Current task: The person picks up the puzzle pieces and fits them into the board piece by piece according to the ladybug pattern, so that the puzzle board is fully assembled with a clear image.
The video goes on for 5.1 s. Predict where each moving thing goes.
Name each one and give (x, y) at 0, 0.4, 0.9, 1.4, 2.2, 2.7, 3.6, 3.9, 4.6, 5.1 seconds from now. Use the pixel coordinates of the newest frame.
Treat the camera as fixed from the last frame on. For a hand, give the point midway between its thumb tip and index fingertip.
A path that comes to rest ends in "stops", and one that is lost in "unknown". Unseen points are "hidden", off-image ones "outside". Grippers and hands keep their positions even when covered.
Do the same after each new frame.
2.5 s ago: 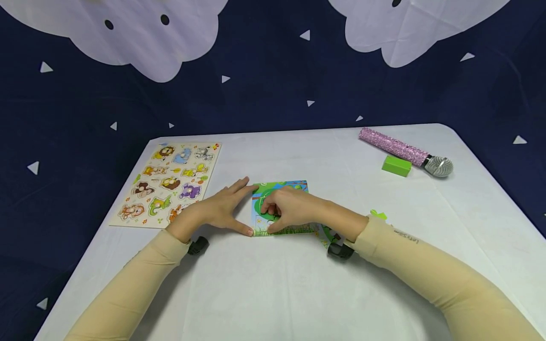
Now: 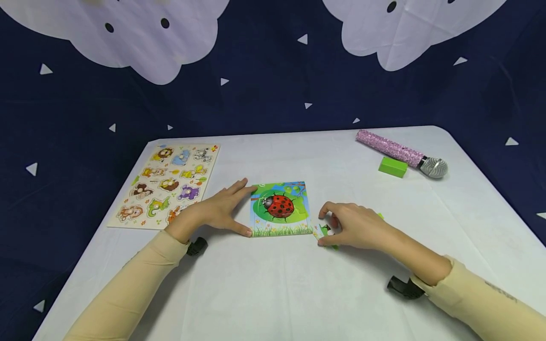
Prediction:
green jigsaw piece with ladybug legs: (325, 232) (326, 232) (328, 230) (330, 228) (332, 228) (330, 226) (301, 221) (295, 220) (282, 224) (280, 224)
right hand: (321, 232) (324, 236) (326, 235) (329, 233) (334, 232) (331, 229) (306, 222) (300, 221) (285, 223) (282, 226)

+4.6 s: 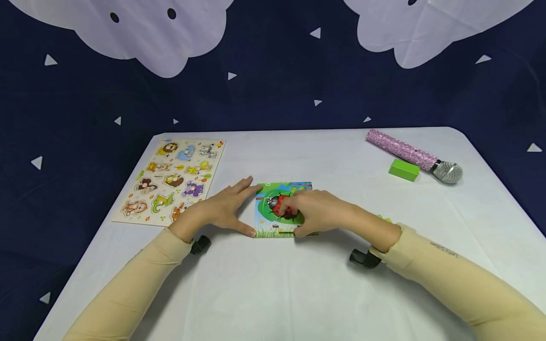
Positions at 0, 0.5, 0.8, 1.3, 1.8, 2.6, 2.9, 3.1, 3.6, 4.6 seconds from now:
right hand: (290, 225) (288, 228) (288, 229) (287, 228) (286, 229) (328, 210) (345, 209) (354, 209) (367, 215) (375, 224)

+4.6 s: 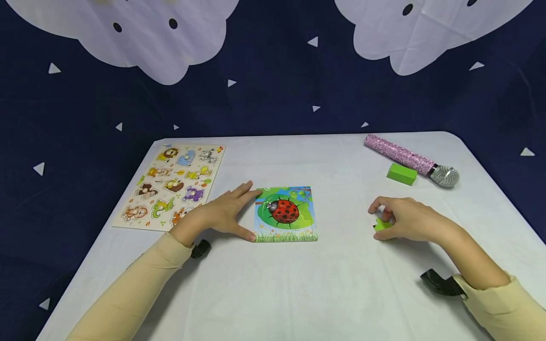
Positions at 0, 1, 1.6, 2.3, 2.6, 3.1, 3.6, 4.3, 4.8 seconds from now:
lime green and white corner jigsaw piece: (383, 227) (383, 230) (380, 230) (374, 231) (364, 225) (344, 223) (324, 222) (314, 227) (312, 227)
right hand: (373, 227) (381, 232) (378, 232) (376, 233) (368, 229) (347, 225) (327, 225) (315, 231) (314, 231)

